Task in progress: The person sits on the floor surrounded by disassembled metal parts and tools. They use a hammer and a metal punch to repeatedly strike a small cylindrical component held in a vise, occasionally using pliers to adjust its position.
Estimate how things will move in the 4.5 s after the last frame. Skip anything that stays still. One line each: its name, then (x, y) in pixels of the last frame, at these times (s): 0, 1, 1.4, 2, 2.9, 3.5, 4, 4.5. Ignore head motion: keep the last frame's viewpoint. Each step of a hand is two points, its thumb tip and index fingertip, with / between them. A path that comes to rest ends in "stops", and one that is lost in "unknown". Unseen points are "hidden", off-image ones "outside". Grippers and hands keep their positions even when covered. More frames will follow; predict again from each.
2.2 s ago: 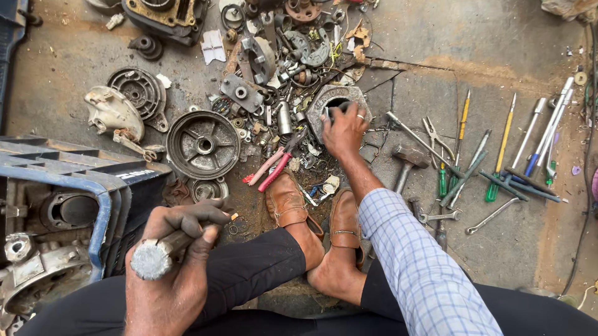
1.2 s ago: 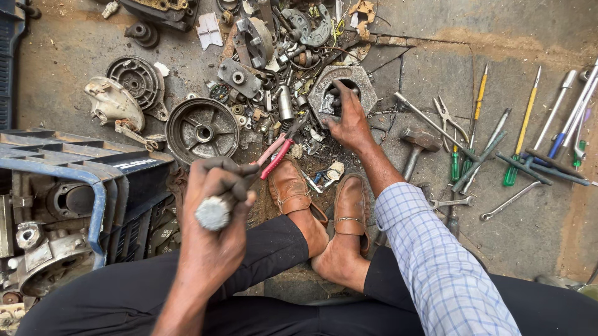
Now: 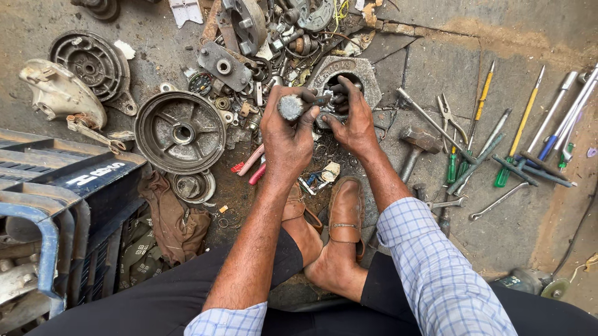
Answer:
steel punch with mushroomed head: (305, 104) (311, 108) (306, 107) (321, 114) (328, 106) (294, 97) (288, 107) (285, 100)
metal-handled hammer: (408, 168) (408, 168) (408, 168) (399, 183) (428, 243) (396, 176) (405, 183) (402, 183)
left hand: (317, 105)/(308, 99) (330, 107)/(320, 97) (325, 108)/(314, 100) (337, 121)/(327, 107) (334, 117)/(335, 101) (305, 105)/(301, 94) (298, 103)/(286, 93) (297, 100)/(286, 100)
right hand: (321, 119)/(339, 76) (325, 114)/(338, 78) (363, 134)/(378, 116) (389, 183)/(419, 179) (400, 239)/(423, 195) (387, 169)/(390, 171) (393, 170)/(415, 167) (343, 105)/(336, 92)

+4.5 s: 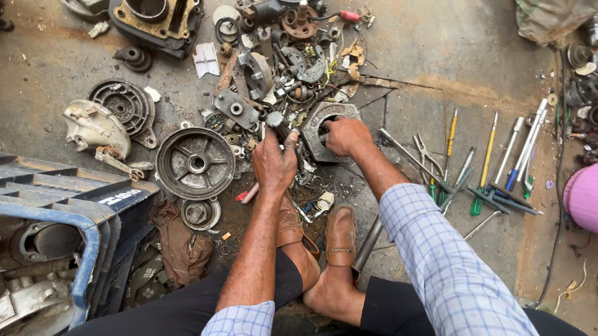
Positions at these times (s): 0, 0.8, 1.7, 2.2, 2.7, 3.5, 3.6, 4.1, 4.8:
steel punch with mushroomed head: (284, 133) (285, 132) (285, 131) (285, 131) (282, 130) (293, 126) (297, 121) (316, 125) (319, 128)
left hand: (294, 132)/(285, 132) (296, 131)/(287, 132) (294, 130)/(286, 128) (294, 128)/(285, 122) (293, 127)/(283, 122) (304, 123)/(296, 115) (312, 125)/(303, 114) (327, 130)/(320, 113) (330, 132)/(319, 115)
right hand: (332, 137)/(325, 126) (335, 142)/(329, 129) (317, 159)/(327, 144) (313, 156)/(326, 138) (327, 144)/(331, 144) (318, 158)/(331, 137) (327, 158)/(341, 140) (314, 160)/(329, 145) (312, 153)/(322, 138)

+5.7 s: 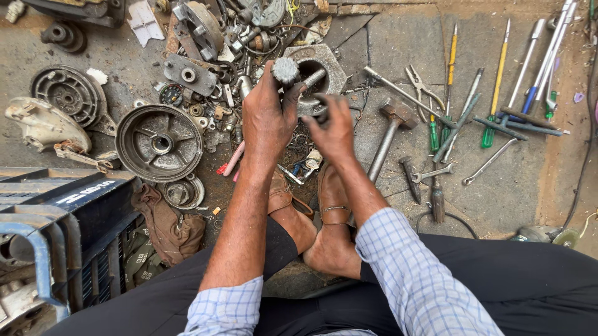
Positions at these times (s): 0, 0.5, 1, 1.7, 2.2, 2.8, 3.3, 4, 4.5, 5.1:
steel punch with mushroomed head: (291, 81) (316, 88) (323, 92) (311, 109) (312, 96) (248, 79) (219, 95) (218, 86) (221, 87) (230, 88)
metal-handled hammer: (383, 149) (379, 170) (428, 209) (408, 221) (402, 194) (378, 175) (372, 170) (379, 160) stops
left hand: (302, 84)/(282, 61) (319, 96)/(310, 67) (327, 107)/(322, 80) (319, 101)/(310, 75) (316, 109)/(319, 81) (264, 84)/(254, 71) (230, 95)/(226, 88) (234, 88)/(217, 76) (235, 89)/(219, 78) (247, 94)/(232, 81)
right hand: (306, 120)/(317, 99) (361, 156)/(368, 159) (397, 197)/(392, 182) (402, 180)/(390, 194) (388, 177)/(380, 183) (365, 159)/(364, 168) (358, 159)/(385, 151) (278, 118)/(283, 103) (281, 114)/(284, 100) (298, 100)/(309, 91)

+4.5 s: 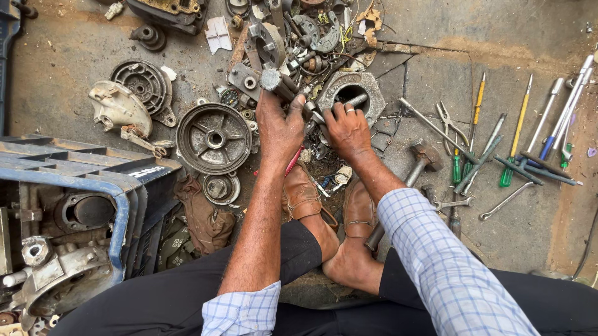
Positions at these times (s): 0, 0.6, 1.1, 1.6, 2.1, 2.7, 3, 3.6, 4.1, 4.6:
steel punch with mushroomed head: (290, 93) (294, 96) (308, 95) (323, 98) (338, 94) (350, 92) (353, 92) (353, 95) (357, 99) (356, 102)
metal-handled hammer: (411, 178) (411, 178) (411, 178) (411, 178) (411, 178) (411, 178) (411, 178) (411, 178) (404, 182) (438, 194)
small cylindrical metal shaft component: (349, 104) (346, 105) (352, 100) (353, 98) (354, 98) (358, 97) (360, 95) (361, 99) stops
left hand: (301, 96)/(289, 86) (308, 102)/(297, 90) (323, 99)/(316, 88) (338, 101)/(332, 91) (342, 105)/(343, 78) (346, 104)/(354, 75) (348, 103)/(355, 84) (349, 103)/(356, 77) (358, 110)/(362, 91) (359, 112)/(361, 93)
right hand: (324, 127)/(329, 114) (338, 117)/(348, 111) (329, 127)/(339, 107) (329, 126)/(339, 107) (330, 127)/(338, 105) (330, 126)/(341, 107) (332, 124)/(338, 111) (323, 124)/(358, 91) (391, 172)/(424, 180) (411, 190)/(414, 188)

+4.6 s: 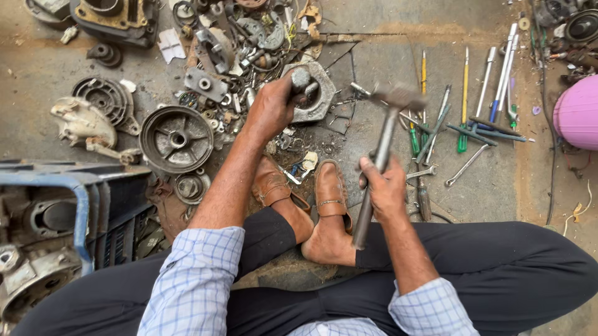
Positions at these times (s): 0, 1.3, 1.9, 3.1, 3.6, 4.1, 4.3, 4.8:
steel punch with mushroomed head: (300, 85) (299, 97) (298, 93) (289, 84) (291, 89) (269, 70) (245, 81) (150, 173)
metal-handled hammer: (382, 154) (360, 161) (351, 154) (361, 145) (344, 139) (381, 152) (379, 161) (376, 161)
left hand: (304, 94)/(302, 77) (296, 102)/(301, 78) (298, 97)/(301, 78) (298, 93)/(294, 82) (297, 94)/(296, 79) (285, 82)/(277, 80) (258, 102)/(255, 87) (196, 177)/(184, 165)
right hand: (364, 159)/(368, 158) (363, 156)/(370, 117) (353, 154)/(360, 114) (357, 150)/(366, 110) (341, 141)/(343, 98) (365, 146)/(366, 150) (365, 151)/(364, 153) (365, 163)/(387, 161)

